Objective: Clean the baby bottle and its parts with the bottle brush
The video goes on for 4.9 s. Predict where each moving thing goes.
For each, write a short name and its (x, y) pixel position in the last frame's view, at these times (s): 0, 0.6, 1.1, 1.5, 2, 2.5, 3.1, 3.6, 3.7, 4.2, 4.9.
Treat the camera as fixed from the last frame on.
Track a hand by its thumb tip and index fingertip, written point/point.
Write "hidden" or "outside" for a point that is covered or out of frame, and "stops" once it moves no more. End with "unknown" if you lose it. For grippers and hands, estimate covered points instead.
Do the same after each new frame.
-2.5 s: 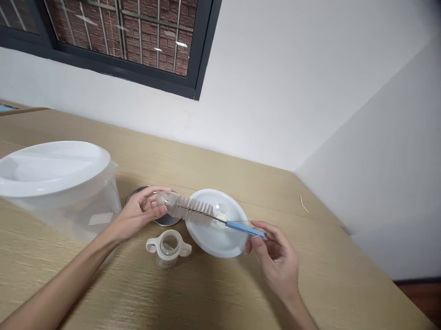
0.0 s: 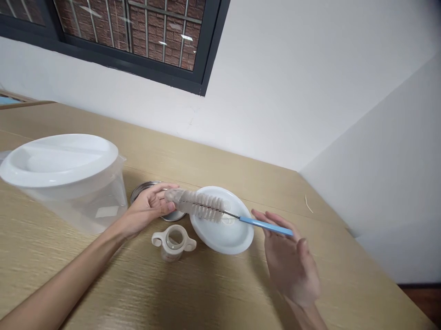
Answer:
bottle brush with blue handle: (223, 213) (217, 217) (219, 246) (222, 250) (215, 257) (247, 217) (241, 210) (225, 225) (223, 222) (251, 209) (250, 213)
clear plastic bottle cap: (174, 197) (175, 198) (182, 203) (185, 206) (186, 207) (177, 192) (173, 192) (179, 193) (178, 194) (164, 182) (152, 191)
left hand: (177, 204)/(178, 188) (179, 208)/(179, 189) (187, 215)/(185, 194) (190, 216)/(187, 196) (191, 217)/(188, 197) (169, 188)/(177, 184) (172, 189)/(174, 179) (175, 196)/(174, 184) (173, 196)/(172, 180) (170, 189)/(162, 172) (156, 190)/(154, 186)
right hand: (304, 238)/(271, 215) (278, 233)/(264, 215) (239, 238)/(234, 249) (235, 260)/(254, 273) (231, 297)/(243, 312) (253, 252)/(255, 270) (250, 236)/(240, 230) (239, 243)/(228, 236) (237, 244)/(227, 238) (255, 235)/(246, 227) (260, 235)/(247, 228)

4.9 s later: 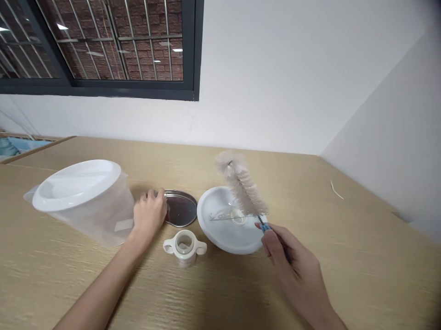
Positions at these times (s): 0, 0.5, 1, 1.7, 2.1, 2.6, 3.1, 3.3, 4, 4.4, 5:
bottle brush with blue handle: (256, 210) (268, 208) (300, 198) (344, 183) (360, 184) (325, 182) (276, 207) (265, 217) (253, 214) (256, 216) (254, 224)
clear plastic bottle cap: (161, 201) (162, 203) hidden hidden hidden (173, 214) stops
white bottle collar ring: (238, 216) (238, 216) (238, 216) (238, 216) (239, 215) (235, 199) (198, 204) (197, 207) (192, 206) stops
left hand: (164, 200)/(162, 196) (163, 201)/(160, 198) (186, 188)/(180, 182) (241, 213)/(249, 213) (240, 226)/(253, 220) (243, 210)/(243, 184) (203, 216)/(195, 188) (201, 218)/(190, 187) (198, 220)/(192, 198) (197, 217)/(191, 195) (192, 211)/(183, 211)
right hand: (267, 232)/(255, 226) (276, 230)/(265, 222) unknown

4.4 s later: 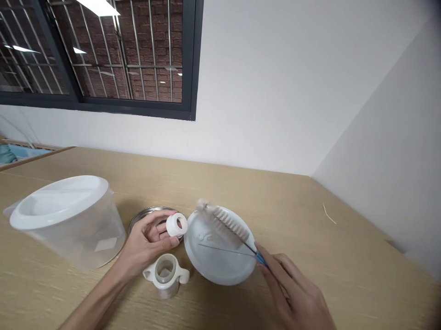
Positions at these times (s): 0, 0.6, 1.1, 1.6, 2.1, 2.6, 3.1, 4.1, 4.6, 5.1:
bottle brush with blue handle: (241, 240) (239, 250) (237, 250) (244, 246) (229, 256) (226, 257) (233, 253) (241, 243) (248, 246) (243, 251)
white bottle collar ring: (177, 225) (175, 225) (172, 222) (176, 224) (175, 233) (174, 230) (175, 229) stops
left hand: (179, 240)/(176, 215) (174, 233)/(167, 232) (173, 228)/(176, 210) (171, 228)/(177, 214) (176, 242)/(183, 224) (177, 239)/(182, 219) (176, 239)/(179, 217) (179, 238)/(173, 219) (180, 243)/(171, 226) (179, 235)/(176, 218)
right hand: (267, 275)/(254, 246) (264, 279)/(253, 250) (267, 282)/(254, 253) (268, 275)/(257, 248) (259, 281)/(247, 256) (257, 280)/(243, 258) (260, 279)/(246, 255) (266, 272)/(254, 248) (267, 274)/(257, 251) (270, 275)/(260, 251)

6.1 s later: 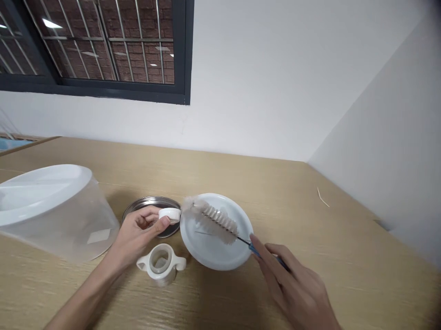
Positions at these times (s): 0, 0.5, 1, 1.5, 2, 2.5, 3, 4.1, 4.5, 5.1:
bottle brush with blue handle: (233, 235) (234, 237) (240, 230) (243, 232) (249, 235) (252, 232) (249, 236) stops
white bottle collar ring: (170, 215) (172, 217) (172, 214) (175, 219) (177, 222) (179, 223) stops
left hand: (171, 217)/(171, 220) (176, 222)/(172, 219) (175, 220)/(170, 205) (178, 232)/(167, 205) (178, 237)/(169, 210) (180, 237)/(172, 207) (180, 240)/(174, 205) (179, 240)/(170, 206) (179, 240)/(172, 206) (179, 240)/(174, 205)
right hand: (267, 260)/(253, 239) (271, 263)/(256, 241) (271, 258)/(260, 237) (267, 257)/(257, 235) (272, 259)/(262, 238) (275, 256)/(267, 236) (271, 258)/(261, 237) stops

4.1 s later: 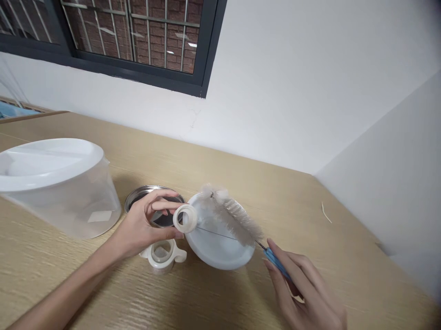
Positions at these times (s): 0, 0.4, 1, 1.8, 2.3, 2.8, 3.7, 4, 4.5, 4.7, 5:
bottle brush with blue handle: (254, 238) (253, 238) (254, 240) (241, 242) (273, 221) (220, 183) (205, 172) (206, 172) (204, 171) (209, 170) (241, 174)
white bottle collar ring: (185, 218) (185, 219) (186, 218) (185, 220) (181, 234) (136, 287) (159, 263) (149, 261) (159, 263) (163, 270) (157, 266)
left hand: (184, 232)/(177, 197) (184, 232)/(179, 197) (184, 233)/(181, 196) (184, 235)/(179, 196) (170, 262)/(184, 197) outside/(180, 214) (132, 313)/(183, 210) (123, 311)/(181, 208) (132, 314)/(185, 213) (139, 320)/(188, 213) (143, 287)/(185, 213)
right hand: (275, 265)/(269, 243) (275, 266)/(268, 243) (275, 267)/(269, 245) (270, 271)/(263, 246) (272, 254)/(269, 251) (196, 225)/(190, 217) (179, 203)/(180, 223) (181, 209)/(182, 214) (172, 206)/(180, 218) (194, 186)/(191, 212) (209, 203)/(213, 199)

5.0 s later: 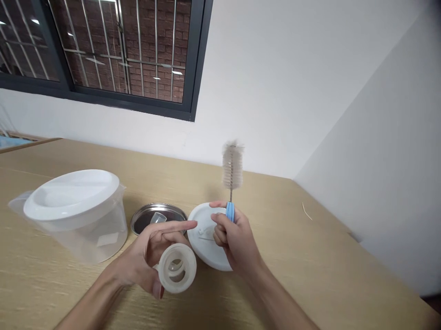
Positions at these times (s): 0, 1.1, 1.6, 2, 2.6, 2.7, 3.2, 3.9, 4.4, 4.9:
bottle brush with blue handle: (232, 187) (245, 204) (243, 215) (233, 222) (226, 237) (230, 231) (236, 231) (238, 232) (229, 241) (226, 239)
white bottle collar ring: (177, 268) (182, 259) (183, 219) (181, 215) (182, 218) (183, 218) (179, 215) stops
left hand: (170, 284)/(192, 223) (176, 295)/(194, 224) (186, 232)/(175, 204) (183, 223)/(166, 200) (183, 224)/(167, 200) (183, 224)/(167, 200) (180, 222)/(172, 201) (180, 222)/(177, 205) (184, 227)/(179, 208) (184, 227)/(179, 208)
right hand: (210, 212)/(213, 209) (219, 229)/(221, 244) (243, 235)/(238, 242) (244, 241)/(240, 231) (244, 252)/(240, 233) (245, 251)/(242, 232) (250, 250)/(246, 238) (250, 250)/(247, 237) (246, 256)/(241, 239) (243, 256)/(238, 241)

